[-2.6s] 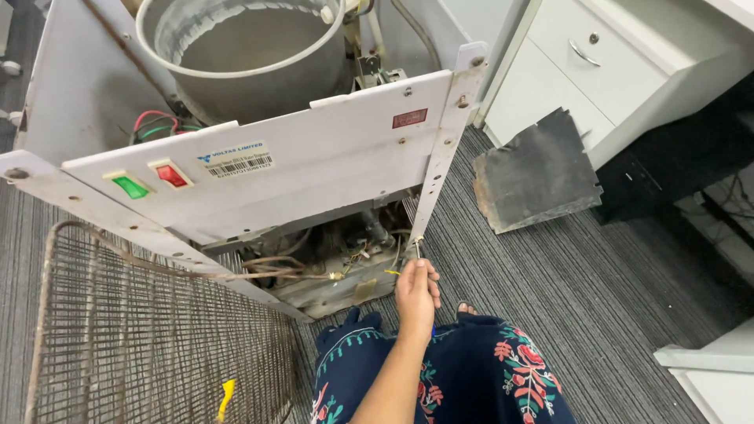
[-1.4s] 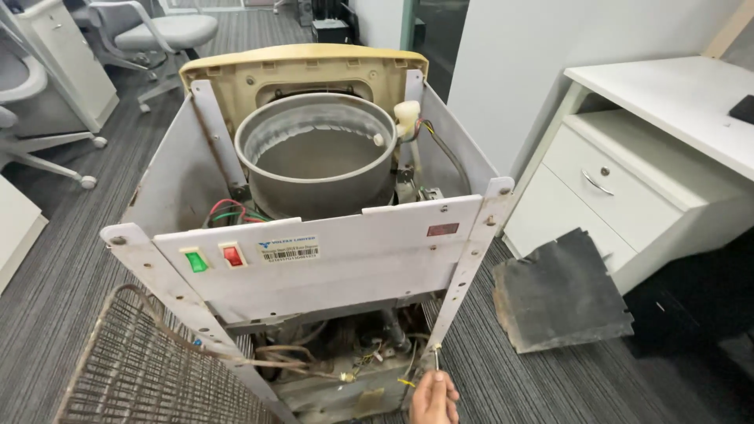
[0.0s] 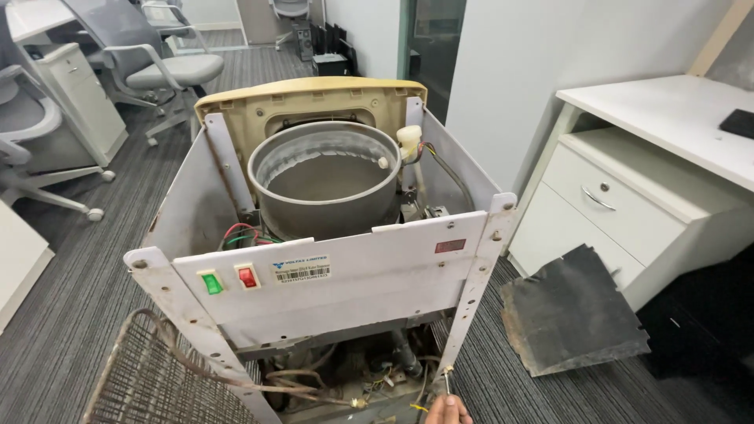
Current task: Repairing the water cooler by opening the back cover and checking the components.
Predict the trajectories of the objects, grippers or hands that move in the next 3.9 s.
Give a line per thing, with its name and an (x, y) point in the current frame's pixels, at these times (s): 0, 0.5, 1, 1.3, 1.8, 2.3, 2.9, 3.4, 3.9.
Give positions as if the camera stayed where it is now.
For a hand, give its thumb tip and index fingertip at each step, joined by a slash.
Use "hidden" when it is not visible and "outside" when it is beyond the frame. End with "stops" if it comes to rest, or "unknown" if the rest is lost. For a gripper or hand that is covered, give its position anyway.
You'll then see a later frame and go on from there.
blue-handled screwdriver with silver collar: (449, 393) (456, 387) (457, 421) (454, 420) (500, 376) (532, 340) (528, 339) (530, 333) (534, 326)
left hand: (446, 390)/(455, 409) (454, 389)/(469, 401) (445, 386)/(460, 397) (436, 388)/(449, 397) (447, 382)/(440, 356) (465, 384)/(455, 354) (465, 382)/(456, 352) (464, 385)/(455, 355) (500, 334)/(514, 319)

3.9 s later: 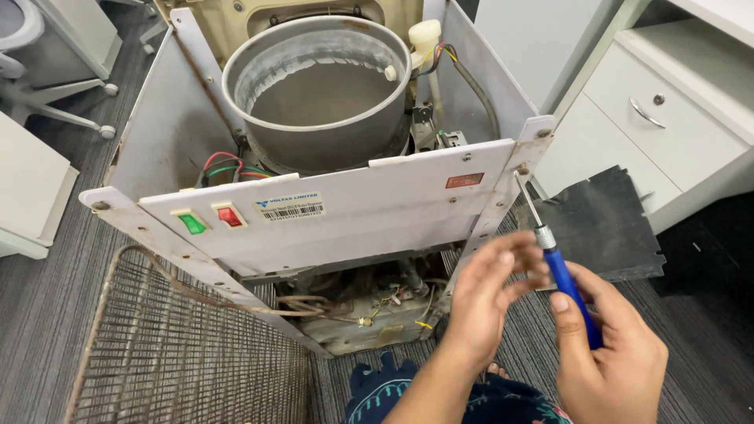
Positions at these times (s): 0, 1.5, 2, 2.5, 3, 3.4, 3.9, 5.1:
blue-handled screwdriver with silver collar: (550, 250) (574, 252) (575, 254) (583, 261) (583, 252) (572, 247) (574, 247) (569, 258)
left hand: (507, 257)/(527, 241) (508, 176)/(537, 168) (505, 185)/(535, 174) (475, 321)/(468, 305) (483, 317)/(456, 270) (476, 316)/(452, 270) (474, 317)/(447, 270) (471, 324)/(448, 276)
right hand: (556, 294)/(567, 266) (586, 301)/(602, 270) (598, 304)/(601, 272) (581, 302)/(607, 268) (579, 286)/(584, 257) (570, 269)/(580, 242) (576, 253)/(548, 256) (580, 260)/(550, 264)

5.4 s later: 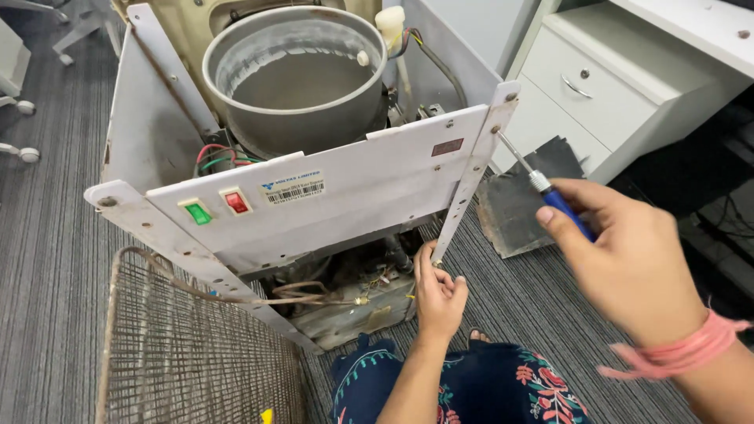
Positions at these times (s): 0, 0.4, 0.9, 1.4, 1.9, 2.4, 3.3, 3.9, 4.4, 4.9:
blue-handled screwdriver with silver collar: (547, 190) (547, 188) (545, 188) (560, 185) (550, 189) (552, 195) (550, 184) (538, 193) (540, 189) (532, 187)
right hand: (546, 212)/(538, 198) (554, 193)/(552, 178) (549, 207)/(552, 188) (558, 198)/(564, 186) (551, 204)/(531, 215) (558, 202)/(560, 195) (539, 208)/(543, 196) (544, 204)/(546, 187) (551, 197)/(519, 210) (536, 193)/(513, 202)

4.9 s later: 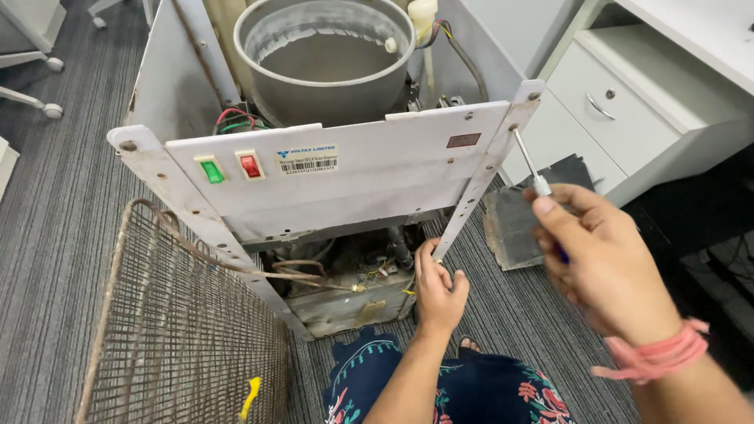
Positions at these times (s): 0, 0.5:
right hand: (548, 200)/(523, 207) (566, 200)/(528, 223)

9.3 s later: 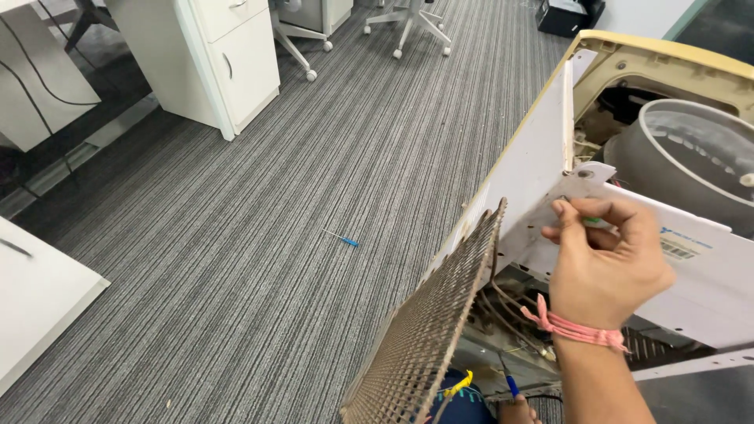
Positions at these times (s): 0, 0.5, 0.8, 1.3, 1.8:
right hand: (568, 202)/(584, 210) (569, 216)/(588, 218) (582, 377)/(602, 368) outside outside

